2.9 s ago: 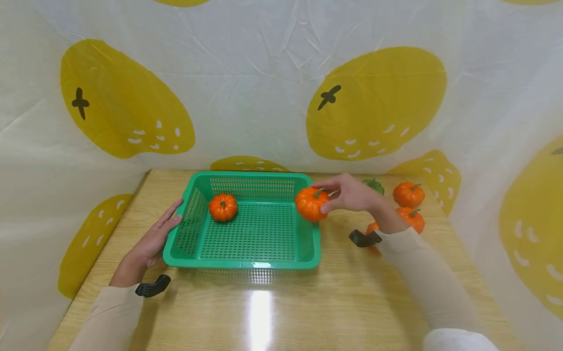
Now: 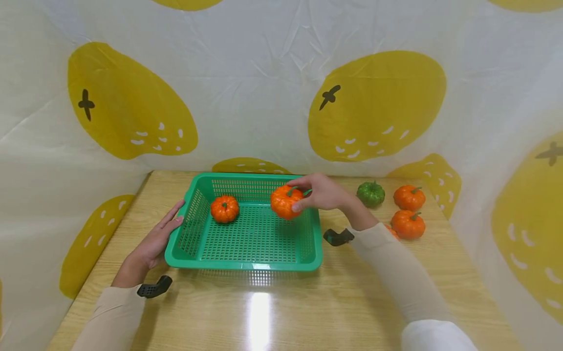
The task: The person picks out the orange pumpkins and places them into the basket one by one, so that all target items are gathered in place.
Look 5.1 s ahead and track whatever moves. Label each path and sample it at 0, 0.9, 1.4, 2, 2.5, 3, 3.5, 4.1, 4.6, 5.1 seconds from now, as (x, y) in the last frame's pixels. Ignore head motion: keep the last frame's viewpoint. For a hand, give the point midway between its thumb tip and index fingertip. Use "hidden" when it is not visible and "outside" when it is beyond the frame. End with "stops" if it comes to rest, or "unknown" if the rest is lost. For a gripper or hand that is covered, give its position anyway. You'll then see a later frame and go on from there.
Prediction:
small orange pumpkin: (286, 202) (278, 203) (271, 203) (268, 203) (264, 202) (261, 202) (259, 202) stops
right hand: (294, 198) (284, 199) (278, 199) (273, 198) (270, 198) (267, 198) (264, 198) (262, 197) stops

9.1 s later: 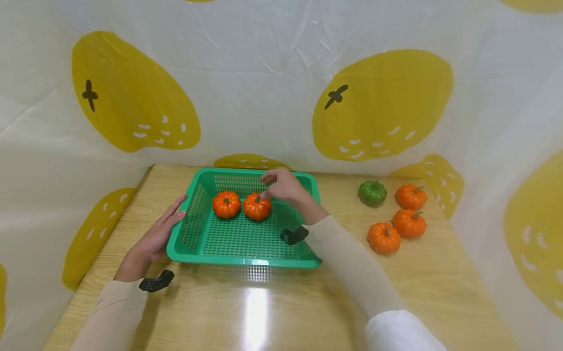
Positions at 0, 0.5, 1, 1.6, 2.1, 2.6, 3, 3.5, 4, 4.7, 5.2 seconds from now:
small orange pumpkin: (384, 238) (384, 238) (384, 238) (384, 238) (384, 238) (383, 238) (375, 233) (357, 212) (344, 202) (329, 198) (320, 197)
right hand: (265, 189) (289, 179) (318, 181) (355, 193) (376, 210) (385, 230) (376, 228) (358, 207) (344, 197) (329, 194) (321, 193)

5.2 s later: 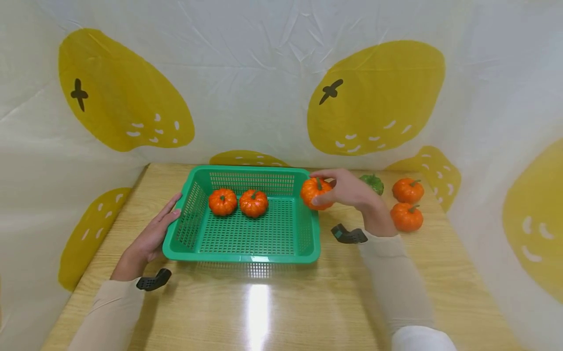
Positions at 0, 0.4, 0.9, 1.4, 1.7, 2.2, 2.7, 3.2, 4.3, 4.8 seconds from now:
small orange pumpkin: (317, 193) (311, 193) (303, 190) (295, 191) (293, 191) (290, 193) (288, 192) (286, 192) (283, 194) (283, 196)
right hand: (317, 189) (311, 189) (305, 186) (296, 189) (294, 189) (292, 191) (290, 190) (287, 190) stops

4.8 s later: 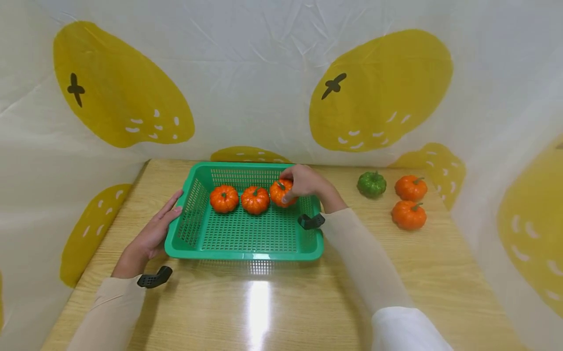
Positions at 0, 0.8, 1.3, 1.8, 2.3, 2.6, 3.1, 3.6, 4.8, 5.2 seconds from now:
small orange pumpkin: (409, 215) (409, 215) (409, 215) (409, 215) (409, 215) (409, 215) (409, 215) (409, 215) (398, 211) (393, 204)
right hand: (287, 189) (285, 194) (286, 195) (287, 187) (317, 166) (345, 163) (388, 170) (415, 189) (404, 208) (398, 198)

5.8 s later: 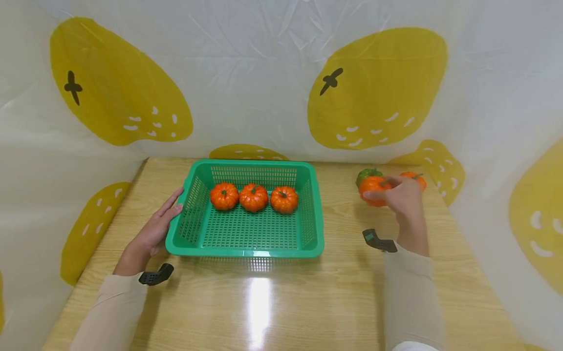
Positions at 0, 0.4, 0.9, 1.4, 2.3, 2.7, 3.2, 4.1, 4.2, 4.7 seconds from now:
small orange pumpkin: (376, 191) (362, 188) (345, 187) (331, 185) (305, 187) (295, 189) (285, 193) (268, 198) (266, 200) (259, 204)
right hand: (381, 186) (366, 184) (348, 183) (333, 180) (306, 184) (296, 187) (285, 190) (268, 198) (267, 199) (262, 205)

